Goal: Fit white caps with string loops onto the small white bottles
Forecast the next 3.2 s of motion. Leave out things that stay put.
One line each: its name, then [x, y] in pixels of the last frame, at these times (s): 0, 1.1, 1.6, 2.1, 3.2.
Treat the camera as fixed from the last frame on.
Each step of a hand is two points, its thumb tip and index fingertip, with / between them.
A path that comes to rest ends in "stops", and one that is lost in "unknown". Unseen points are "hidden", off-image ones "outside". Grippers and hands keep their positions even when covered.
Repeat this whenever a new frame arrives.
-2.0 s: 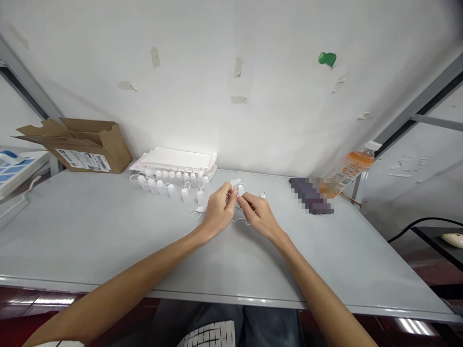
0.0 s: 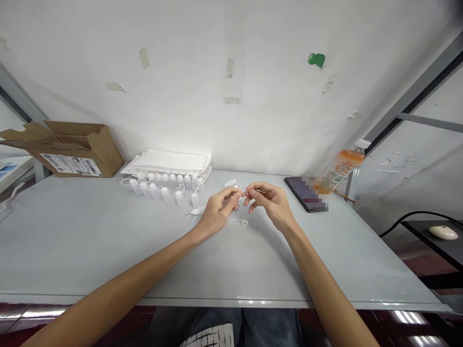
small white bottle with string-loop cap: [237, 196] [237, 195] [236, 193] [234, 193] [230, 168]
left hand: [241, 193]/[243, 199] [240, 195]/[241, 203] [240, 198]/[240, 207] [236, 199]/[235, 204] [199, 159]/[207, 169]
right hand: [250, 190]/[247, 193] [246, 192]/[245, 196] [242, 197]/[241, 201] [238, 202]/[237, 205] [240, 165]/[238, 164]

